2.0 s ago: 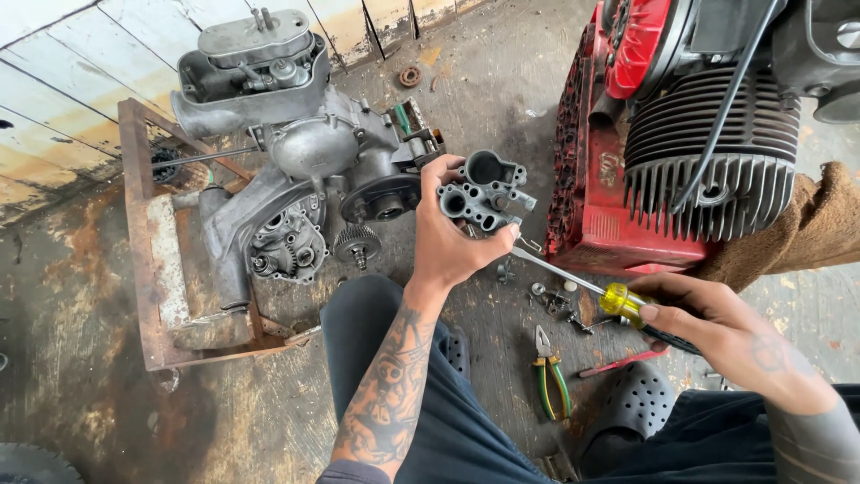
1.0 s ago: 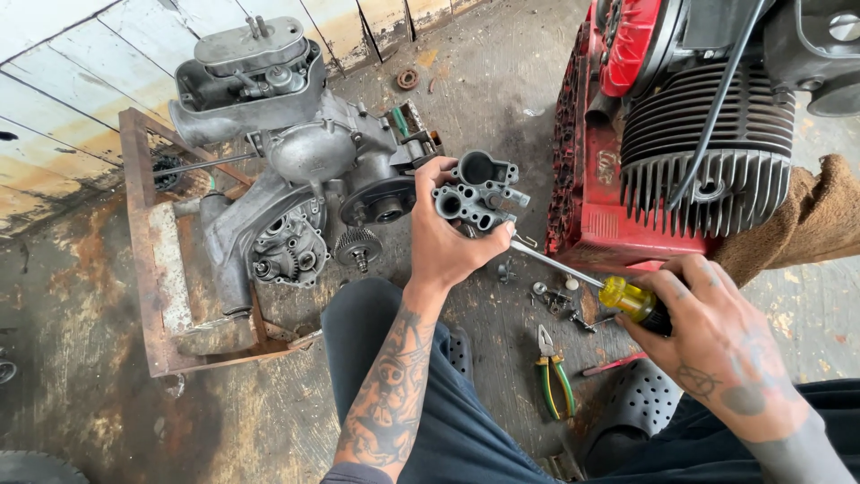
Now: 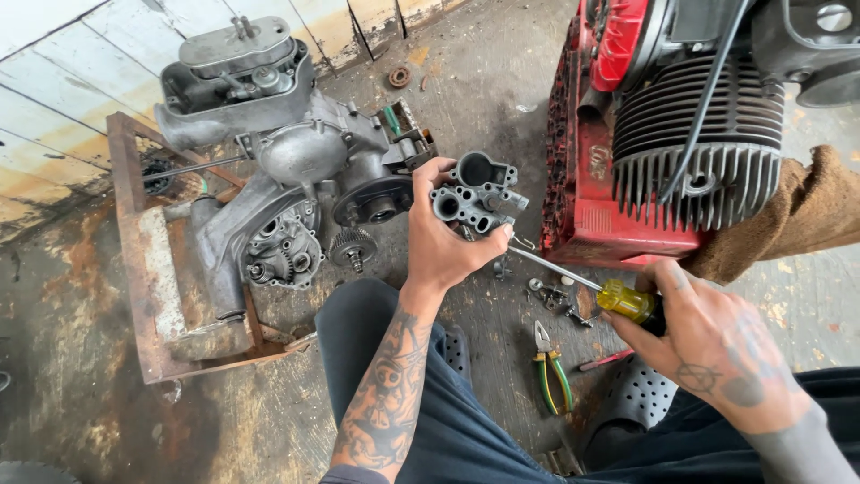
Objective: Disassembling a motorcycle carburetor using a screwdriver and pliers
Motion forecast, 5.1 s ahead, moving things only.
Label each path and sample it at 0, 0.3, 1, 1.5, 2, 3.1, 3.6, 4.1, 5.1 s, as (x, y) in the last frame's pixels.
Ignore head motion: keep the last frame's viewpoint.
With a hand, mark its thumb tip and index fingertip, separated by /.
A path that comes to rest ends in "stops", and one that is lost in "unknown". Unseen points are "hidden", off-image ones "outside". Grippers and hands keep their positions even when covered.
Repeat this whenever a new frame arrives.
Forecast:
yellow and black handled screwdriver: (611, 296) (613, 297) (614, 292) (614, 298) (616, 302) (616, 314) (613, 309) (613, 300) (607, 314)
right hand: (618, 322)/(652, 273) (614, 323)/(636, 293) (619, 317)/(639, 275) (618, 323)/(634, 280) (615, 330)/(636, 279) (615, 341)/(625, 299) (610, 333)/(620, 295) (602, 315)/(633, 295) (595, 340)/(606, 295)

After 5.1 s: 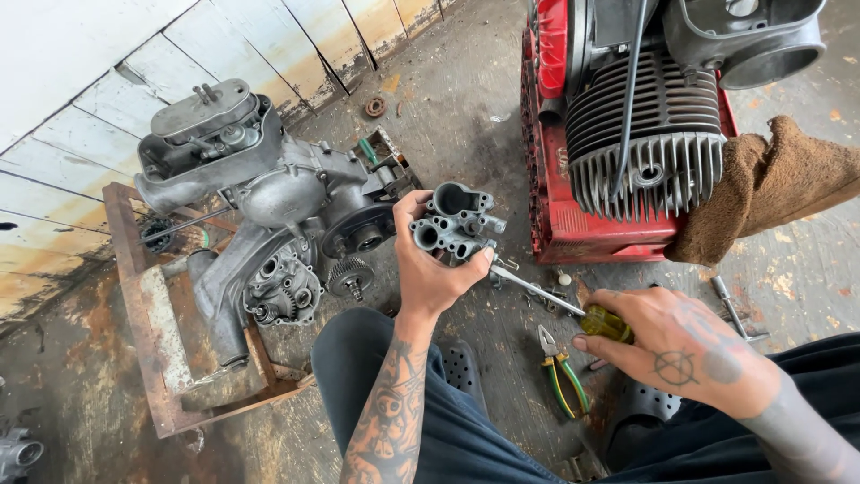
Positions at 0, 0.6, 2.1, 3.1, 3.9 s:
right hand: (586, 348)/(593, 300) (586, 342)/(592, 302) (589, 340)/(597, 302) (589, 340)/(618, 306) (611, 338)/(617, 290)

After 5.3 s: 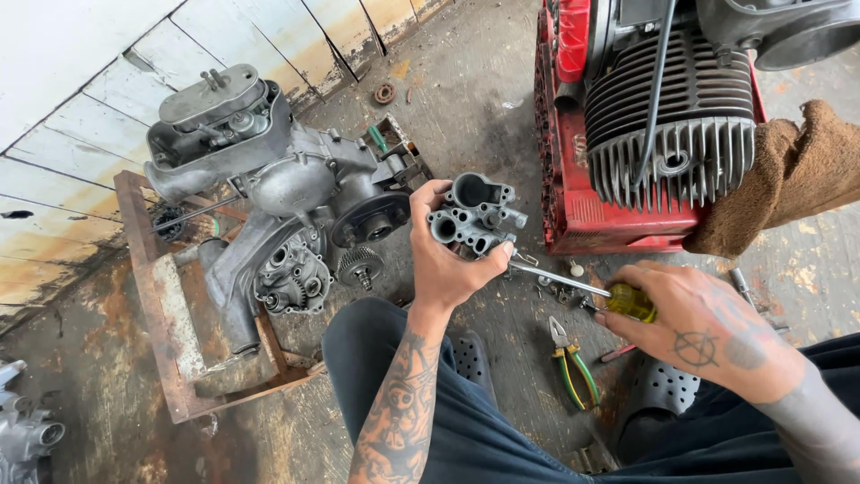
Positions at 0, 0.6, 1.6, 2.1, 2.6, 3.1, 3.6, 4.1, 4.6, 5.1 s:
grey metal carburetor body: (474, 216) (509, 226) (547, 246) (545, 246) (546, 245) (548, 244) (538, 238) (538, 238) (537, 235) (534, 231)
yellow and black handled screwdriver: (619, 298) (653, 272) (616, 271) (612, 271) (629, 271) (636, 271) (636, 265) (629, 267) (625, 274) (648, 270)
small metal throttle cover with rod: hidden hidden (582, 263) (578, 261) (590, 254) (592, 254) (592, 249) (595, 260) (594, 263) (611, 260)
left hand: (502, 246)/(454, 185) (521, 239)/(500, 214) (568, 247)/(548, 247) (573, 239)/(548, 248) (561, 231)/(539, 242) (565, 233)/(540, 240) (559, 230)/(534, 236) (557, 225)/(535, 233) (564, 233)/(533, 230) (565, 236)/(530, 218)
right hand: (612, 321)/(621, 290) (609, 288)/(607, 266) (571, 276)/(575, 250) (566, 278)/(574, 243) (584, 276)/(590, 246) (583, 272)/(590, 241) (586, 274)/(594, 241) (576, 276)/(584, 242) (579, 282)/(578, 247) (608, 282)/(601, 246)

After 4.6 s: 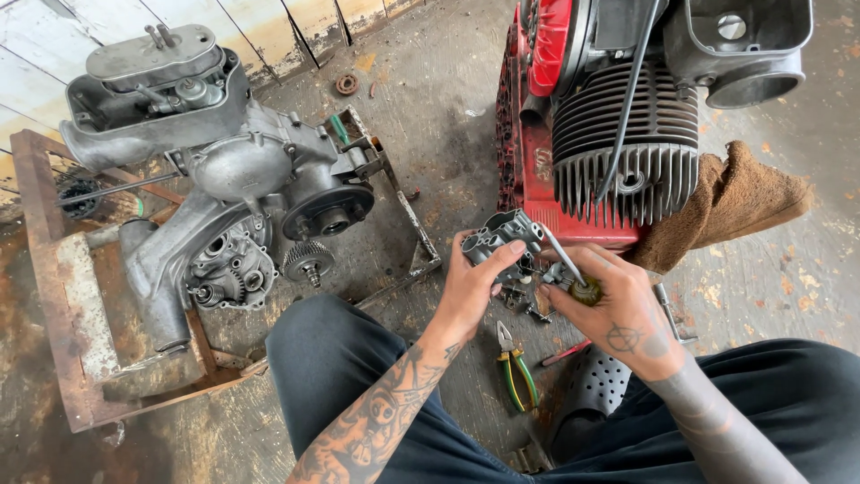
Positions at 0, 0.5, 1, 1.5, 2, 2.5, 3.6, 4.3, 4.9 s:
yellow and black handled screwdriver: (583, 286) (604, 283) (614, 285) (612, 282) (606, 281) (613, 281) (591, 287) (595, 296) (591, 298)
small metal throttle cover with rod: (555, 274) (571, 273) (580, 275) (576, 268) (570, 266) (568, 263) (574, 277) (577, 282) (575, 286)
left hand: (529, 244)/(496, 238) (530, 247)/(494, 226) (525, 257)/(492, 222) (524, 259)/(499, 232) (518, 256)/(497, 235) (516, 255)/(494, 234) (526, 260)/(495, 231) (533, 257)/(489, 218) (528, 254)/(491, 224)
right hand: (540, 292)/(541, 258) (567, 293)/(563, 258) (577, 301)/(571, 257) (570, 295)/(562, 250) (566, 293)/(566, 238) (573, 281)/(578, 260) (551, 295)/(562, 238) (553, 288)/(558, 264) (552, 298)/(557, 264)

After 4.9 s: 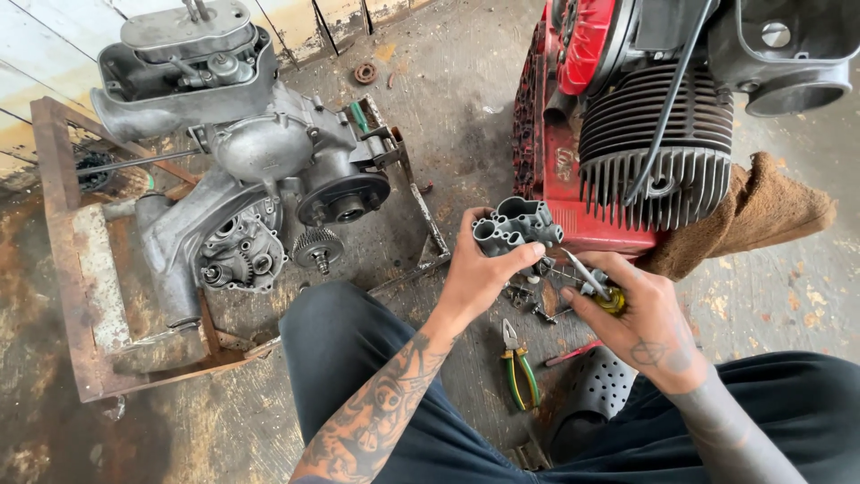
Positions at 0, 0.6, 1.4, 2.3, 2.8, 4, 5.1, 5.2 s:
grey metal carburetor body: (515, 231) (515, 232) (512, 235) (511, 221) (510, 218) (500, 232) (519, 240) (470, 211)
yellow and black handled screwdriver: (607, 297) (600, 292) (597, 295) (606, 293) (611, 304) (596, 322) (597, 314) (625, 315)
small metal throttle cover with rod: (591, 284) (588, 280) (577, 284) (576, 279) (582, 294) (565, 314) (575, 296) (602, 293)
left hand: (545, 251)/(507, 220) (536, 241)/(508, 226) (529, 234)/(506, 229) (529, 245)/(499, 206) (534, 253)/(492, 194) (527, 263)/(487, 201) (540, 271)/(505, 211) (500, 241)/(462, 185)
right hand: (567, 295)/(574, 261) (555, 299)/(560, 242) (556, 301)/(560, 259) (571, 300)/(569, 269) (580, 309)/(573, 297) (552, 329)/(554, 305) (567, 308)/(559, 296) (594, 307)/(583, 298)

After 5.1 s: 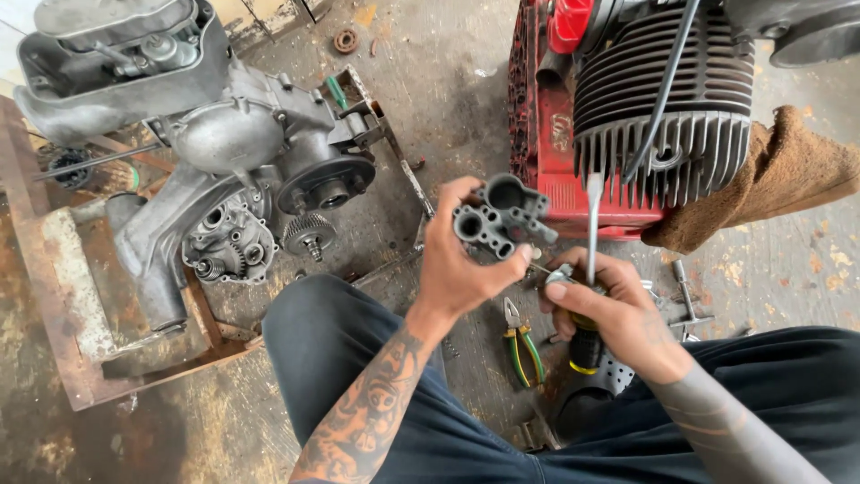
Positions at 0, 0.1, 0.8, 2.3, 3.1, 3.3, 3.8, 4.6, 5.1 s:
grey metal carburetor body: (501, 218) (448, 188) (476, 219) (374, 244) (361, 244) (363, 233) (405, 206) (525, 290) (586, 290)
yellow and black handled screwdriver: (589, 292) (617, 293) (517, 290) (502, 301) (503, 294) (498, 299) (481, 300) (481, 300) hidden
small metal throttle cover with rod: (559, 276) (586, 273) hidden hidden (464, 311) (464, 311) (464, 311) (464, 311) hidden
left hand: (524, 250)/(486, 186) (480, 219)/(438, 161) (481, 246)/(482, 186) (407, 272)/(352, 215) (395, 271)/(338, 217) (397, 263)/(340, 210) (439, 243)/(385, 179) (584, 387)/(503, 238) (632, 392)/(571, 259)
right hand: (556, 287)/(548, 274) (584, 285)/(573, 276) (506, 307)/(512, 284) (499, 307)/(504, 304) (507, 301)/(500, 282) (508, 303)/(500, 288) (485, 277)/(477, 264) (563, 335)/(575, 314) (619, 337)/(602, 282)

